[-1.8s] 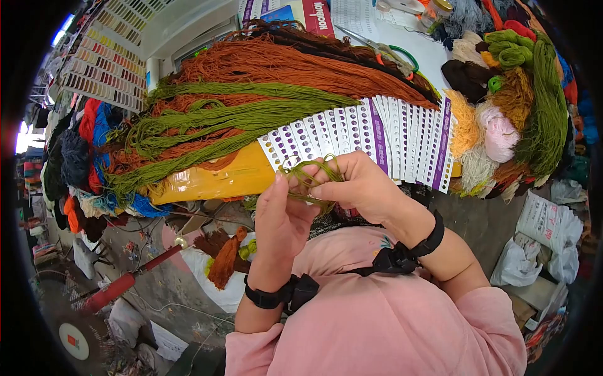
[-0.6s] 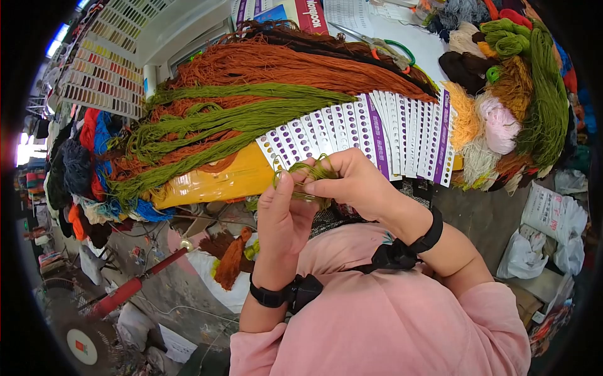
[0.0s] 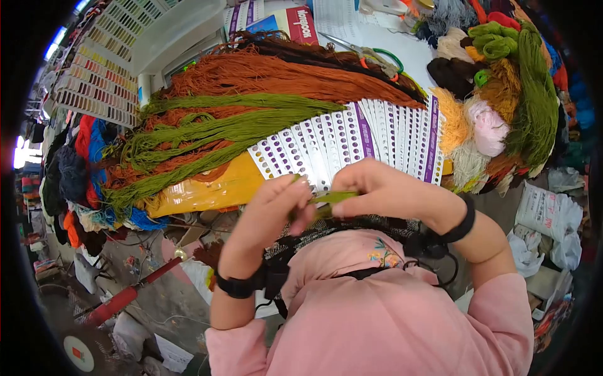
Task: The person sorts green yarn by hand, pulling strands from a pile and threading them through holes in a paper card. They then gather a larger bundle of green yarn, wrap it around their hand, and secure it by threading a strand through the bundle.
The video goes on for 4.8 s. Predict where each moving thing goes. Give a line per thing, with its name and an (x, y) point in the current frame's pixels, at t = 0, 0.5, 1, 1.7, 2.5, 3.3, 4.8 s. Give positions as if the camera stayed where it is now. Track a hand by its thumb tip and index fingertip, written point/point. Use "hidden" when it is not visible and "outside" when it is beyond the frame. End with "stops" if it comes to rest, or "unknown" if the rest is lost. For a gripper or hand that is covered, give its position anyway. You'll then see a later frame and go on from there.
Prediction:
thin bunch of green yarn strands: (325, 198) (357, 136) (496, 84) (421, 82) (423, 84) (409, 90) hidden
left hand: (294, 182)/(299, 202) (148, 269)/(150, 277) (136, 212)/(144, 204) (356, 111)/(355, 115) (349, 96)/(349, 101) (362, 91)/(362, 98) unknown
right hand: (342, 206)/(346, 211) (524, 39)/(526, 43) (524, 27)/(519, 24) (374, 106)/(378, 99) (371, 115)/(373, 102) (366, 104)/(365, 101) unknown

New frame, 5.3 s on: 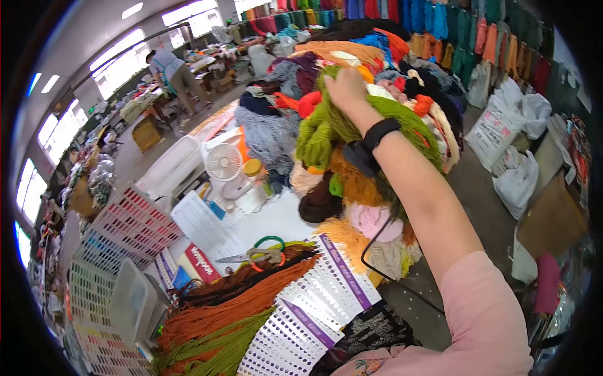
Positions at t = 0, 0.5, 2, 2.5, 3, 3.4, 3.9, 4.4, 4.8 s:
large olive green yarn hank: (372, 141) (329, 124) outside outside outside outside outside hidden hidden

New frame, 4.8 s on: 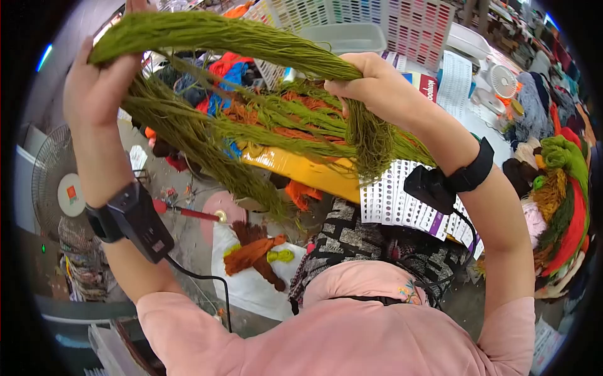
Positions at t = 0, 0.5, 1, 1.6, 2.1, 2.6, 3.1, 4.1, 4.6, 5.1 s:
large olive green yarn hank: (207, 36) (191, 82) (323, 154) (393, 188) (400, 182) (403, 181) (400, 180) (402, 188) (395, 180) (399, 182)
left hand: (95, 39)/(127, 12) (103, 26)/(121, 11) (345, 154)/(355, 159) (408, 186)/(419, 188) (418, 189)/(425, 187) (415, 179)/(428, 185) (417, 186)/(422, 187) (401, 171)/(423, 180) (408, 181)/(417, 182) (415, 190)/(419, 185)
right hand: (328, 87)/(325, 89) (287, 146)/(289, 134) (393, 192)/(390, 190) (427, 199)/(422, 198) (435, 196)/(430, 195) (430, 196)/(424, 197) (432, 196)/(428, 195) (422, 193)/(416, 193) (424, 192)/(417, 188) (426, 191)/(421, 187)

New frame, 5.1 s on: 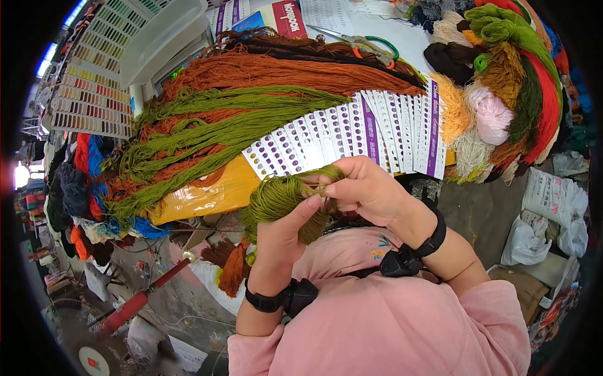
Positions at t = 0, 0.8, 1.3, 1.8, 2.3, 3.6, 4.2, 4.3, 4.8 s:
large olive green yarn hank: (281, 200) (293, 208) (291, 210) (282, 200) (238, 200) (329, 106) (339, 103) (339, 105) (343, 104)
thin bunch of green yarn strands: hidden (326, 176) (322, 173) (319, 169) (309, 212) (443, 67) (434, 68) (436, 67) (430, 69)
white and purple punched paper card: hidden hidden hidden hidden hidden (390, 132) (383, 136) (388, 130) (378, 142)
left hand: (309, 197)/(313, 182) (279, 186)/(309, 168) (274, 187)/(308, 164) (279, 183)/(297, 173) (234, 192)/(245, 203) (359, 95)/(361, 96) (371, 99)/(373, 104) (369, 103)/(369, 108) (369, 98)/(369, 101)
right hand: (328, 189)/(316, 186) (311, 198)/(306, 194) (306, 190)/(300, 188) (309, 179)/(310, 182) (341, 205)/(343, 205) (382, 90)/(384, 91) (384, 94)/(387, 91) (389, 92)/(393, 90) (377, 113)/(377, 96)

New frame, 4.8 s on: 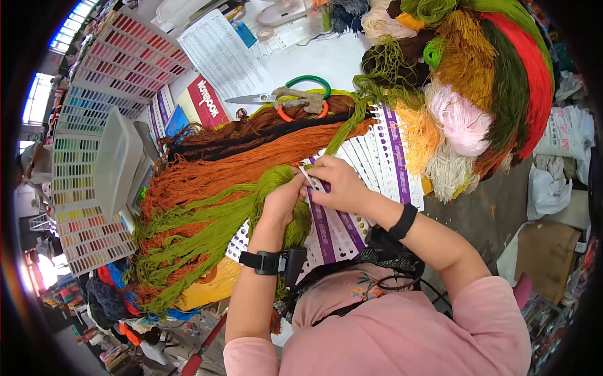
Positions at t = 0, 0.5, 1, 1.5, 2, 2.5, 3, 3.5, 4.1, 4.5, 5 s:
large olive green yarn hank: (281, 196) (280, 226) (269, 252) (183, 293) (253, 311) (240, 317) (252, 322) (247, 323) (249, 325) (240, 320) (247, 326)
thin bunch of green yarn strands: (366, 102) (360, 108) (332, 147) (213, 204) hidden hidden hidden hidden hidden hidden hidden
left hand: (305, 173)/(306, 177) (278, 178)/(283, 179) (246, 193)/(247, 202) (110, 263)/(116, 257) (228, 299)/(259, 273) (249, 305)/(259, 291) (231, 310)/(259, 293) (242, 314)/(259, 284) (231, 318)/(259, 289) (244, 311)/(250, 296) (230, 320)/(244, 288)
right hand: (315, 194)/(310, 172) (316, 187)/(312, 169) (309, 187)/(310, 167) (307, 191)/(308, 171) (269, 295)/(267, 294) (269, 306)/(267, 306) (268, 310)/(262, 306) (259, 310)/(254, 310) (260, 321)/(257, 316) (264, 312)/(261, 309) (252, 307)/(252, 309)

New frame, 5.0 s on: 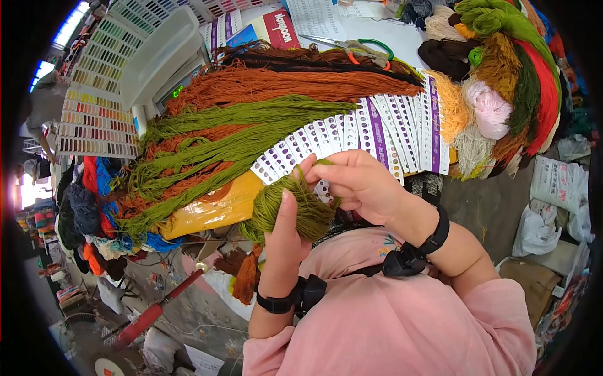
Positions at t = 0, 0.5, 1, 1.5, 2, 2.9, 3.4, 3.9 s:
large olive green yarn hank: (294, 209) (290, 210) (288, 212) (293, 210) (287, 207) (281, 210) (225, 224) (189, 236)
thin bunch of green yarn strands: (323, 164) (323, 167) (324, 166) (329, 179) (328, 169) (326, 178) (394, 135) (499, 105)
left hand: (283, 188)/(307, 160) (268, 191)/(300, 160) (259, 192)/(302, 168) (266, 188)/(312, 169) (296, 190)/(303, 178) (272, 201)/(286, 207) (157, 232)/(157, 238) (137, 208)/(147, 194)
right hand: (322, 172)/(315, 180) (318, 182)/(310, 182) (327, 182)/(317, 183) (326, 202)/(319, 200) (337, 183)/(323, 180) (333, 192)/(331, 195) (499, 92)/(495, 95) (548, 59)/(542, 55)

